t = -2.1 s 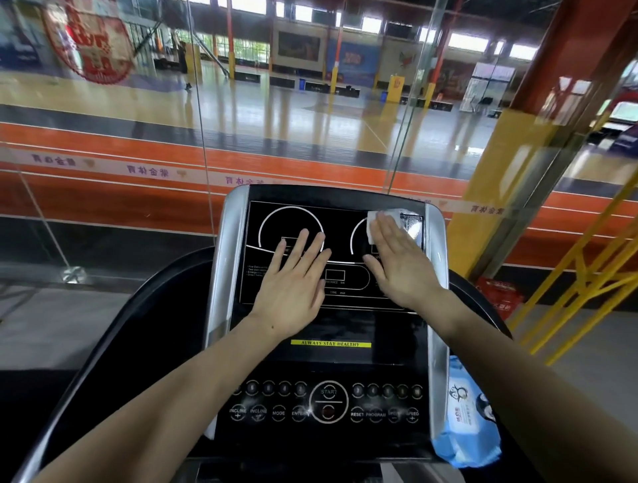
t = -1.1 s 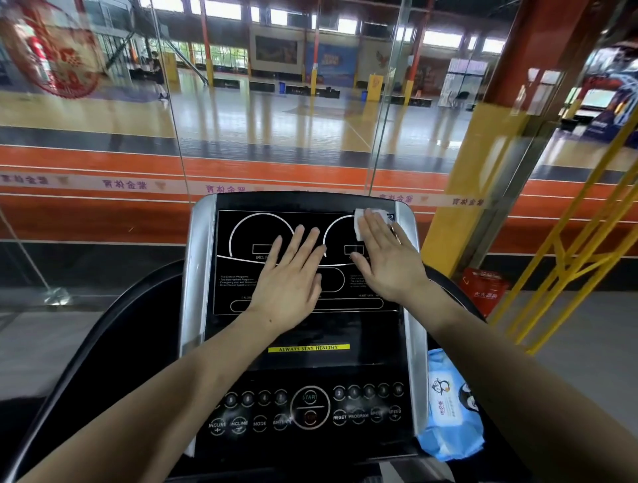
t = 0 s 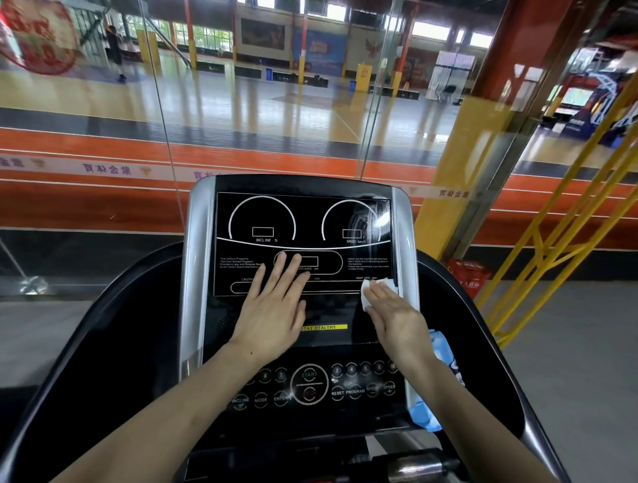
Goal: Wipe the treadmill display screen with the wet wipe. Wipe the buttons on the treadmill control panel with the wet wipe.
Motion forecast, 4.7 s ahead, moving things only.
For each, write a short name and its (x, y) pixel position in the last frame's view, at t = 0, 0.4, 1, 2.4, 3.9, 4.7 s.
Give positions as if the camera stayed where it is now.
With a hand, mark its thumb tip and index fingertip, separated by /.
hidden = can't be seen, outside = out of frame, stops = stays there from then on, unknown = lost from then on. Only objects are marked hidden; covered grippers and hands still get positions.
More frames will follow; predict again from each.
white wet wipe: (379, 292) (324, 292) (215, 293) (375, 351) (385, 374) (383, 396)
left hand: (301, 300)/(303, 273) (271, 304)/(273, 275) (170, 322)/(172, 292) (363, 360)/(368, 359) (343, 361)/(351, 371) (362, 352)/(362, 348)
right hand: (371, 309)/(368, 289) (332, 306)/(327, 294) (225, 304)/(223, 306) (389, 346)/(383, 340) (424, 371)/(423, 378) (389, 389)/(397, 376)

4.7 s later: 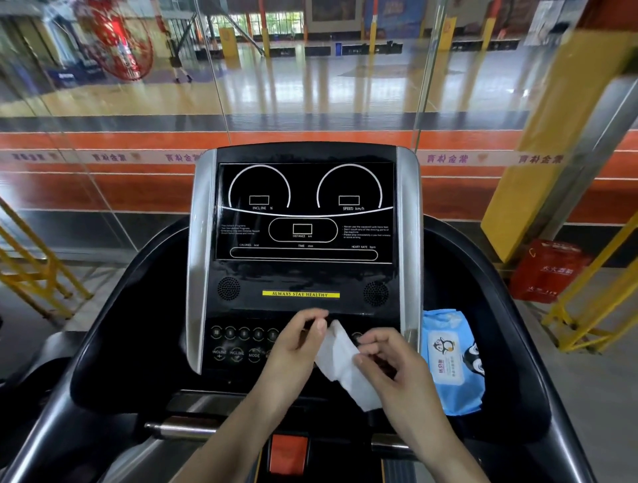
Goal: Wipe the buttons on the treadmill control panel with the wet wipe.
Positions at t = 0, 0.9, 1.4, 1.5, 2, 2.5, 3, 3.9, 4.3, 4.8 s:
white wet wipe: (345, 364) (354, 370) (364, 384) (367, 384) (376, 390) (365, 393) (389, 316) (385, 366) (380, 343) (369, 348)
left hand: (327, 318)/(333, 315) (349, 371)/(347, 349) (350, 366)/(356, 359) (352, 367)/(360, 364) (362, 366)/(365, 375) (360, 368)/(359, 370) (334, 352)/(328, 307) (329, 362)/(324, 314) (320, 363)/(313, 313) (312, 362)/(309, 315)
right hand: (357, 358)/(360, 345) (368, 362)/(361, 336) (377, 383)/(374, 354) (379, 382)/(376, 358) (380, 375)/(378, 366) (369, 379)/(361, 367) (406, 330)/(393, 306) (361, 402)/(380, 361) (354, 379)/(374, 338) (344, 388)/(361, 346)

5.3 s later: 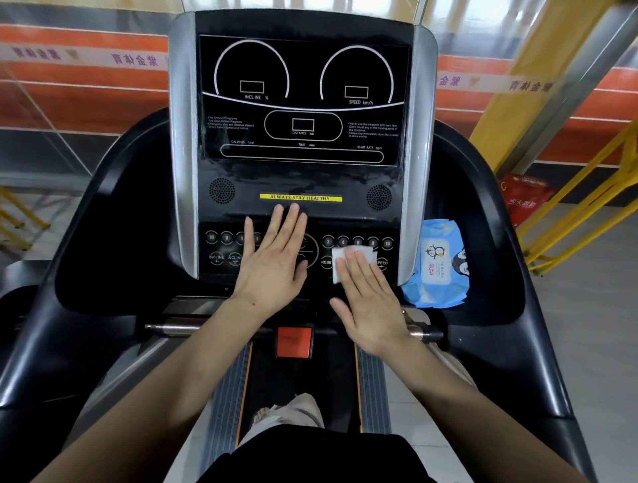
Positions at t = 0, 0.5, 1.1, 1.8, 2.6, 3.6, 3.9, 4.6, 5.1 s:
white wet wipe: (354, 262) (334, 268) (324, 244) (301, 265) (286, 252) (258, 271) (252, 246) (246, 237) (241, 262)
left hand: (304, 259)/(299, 213) (290, 259)/(287, 214) (270, 275)/(261, 232) (264, 291)/(257, 254) (224, 288)/(218, 251) (206, 278)/(199, 238) (201, 278)/(192, 240) (188, 277)/(184, 238) (193, 282)/(184, 240)
right hand: (336, 295)/(345, 258) (337, 303)/(327, 267) (329, 276)/(318, 239) (306, 299)/(294, 264) (280, 286)/(279, 249) (253, 300)/(253, 264) (239, 279)/(246, 243) (235, 268)/(241, 230) (229, 298)/(234, 259)

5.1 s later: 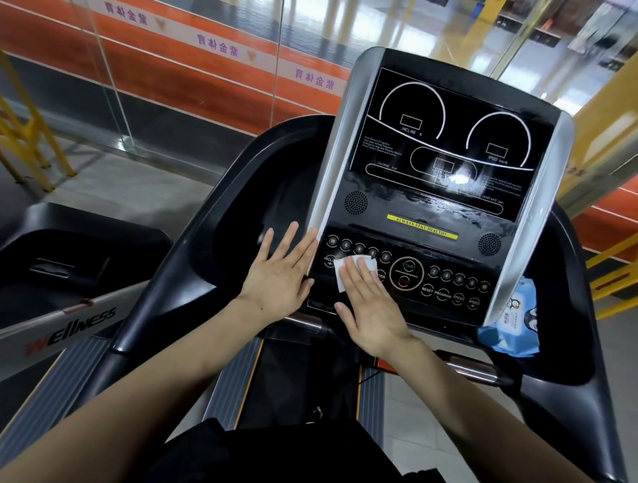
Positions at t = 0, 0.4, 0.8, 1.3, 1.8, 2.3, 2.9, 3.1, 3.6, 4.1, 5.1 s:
white wet wipe: (355, 271) (351, 256) (343, 246) (335, 248) (339, 237) (364, 246) (354, 245) (359, 248) (339, 235) (339, 236) (337, 244)
left hand: (312, 278)/(312, 238) (308, 280)/(307, 238) (305, 277)/(308, 236) (307, 278)/(309, 236) (306, 278)/(309, 235) (305, 275)/(309, 234) stops
right hand: (339, 302)/(347, 266) (335, 285)/(344, 251) (327, 276)/(334, 241) (321, 276)/(326, 243) (328, 264)/(334, 229) (352, 274)/(359, 242) (344, 275)/(350, 240) (345, 276)/(351, 242) (331, 264)/(330, 227) (330, 271)/(331, 228) (325, 278)/(336, 244)

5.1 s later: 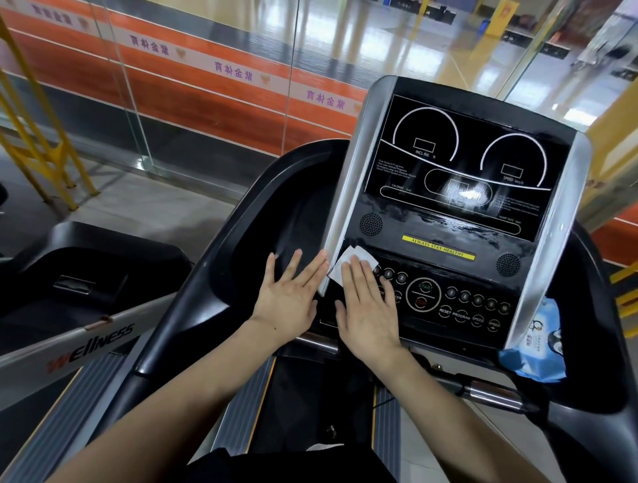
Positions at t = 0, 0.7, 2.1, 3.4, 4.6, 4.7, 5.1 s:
white wet wipe: (353, 265) (382, 269) (493, 301) (400, 272) (505, 311) (515, 318) (482, 325)
left hand: (317, 297)/(325, 256) (320, 298)/(325, 256) (422, 319)/(435, 277) (329, 304)/(332, 261) (441, 335)/(451, 295) (452, 342)/(461, 302) (429, 346)/(431, 305)
right hand: (342, 299)/(352, 265) (363, 296)/(376, 264) (475, 322)/(488, 293) (372, 304)/(391, 273) (482, 339)/(496, 307) (491, 346)/(505, 314) (459, 352)/(472, 320)

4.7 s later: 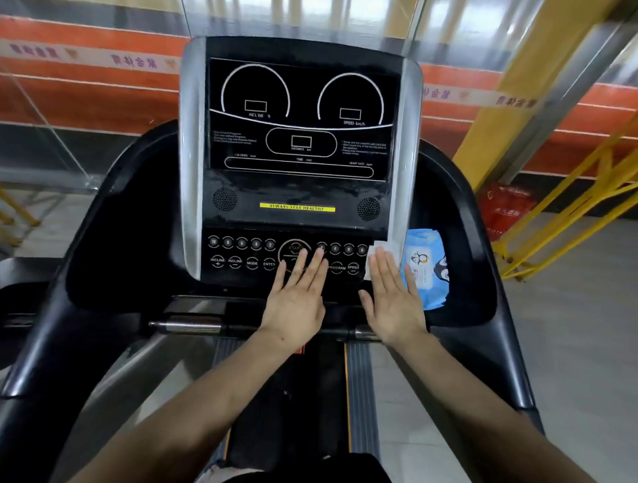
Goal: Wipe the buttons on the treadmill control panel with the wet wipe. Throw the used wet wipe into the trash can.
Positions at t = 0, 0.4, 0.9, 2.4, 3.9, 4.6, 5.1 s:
white wet wipe: (384, 258) (354, 272) (250, 257) (371, 278) (185, 397) hidden hidden
left hand: (320, 295)/(322, 256) (301, 304)/(297, 265) (210, 302)/(201, 262) (309, 301)/(310, 263) (160, 455)/(132, 411) unknown
right hand: (365, 290)/(377, 256) (334, 302)/(345, 269) (238, 290)/(242, 256) (377, 309)/(365, 276) (198, 408)/(178, 395) unknown

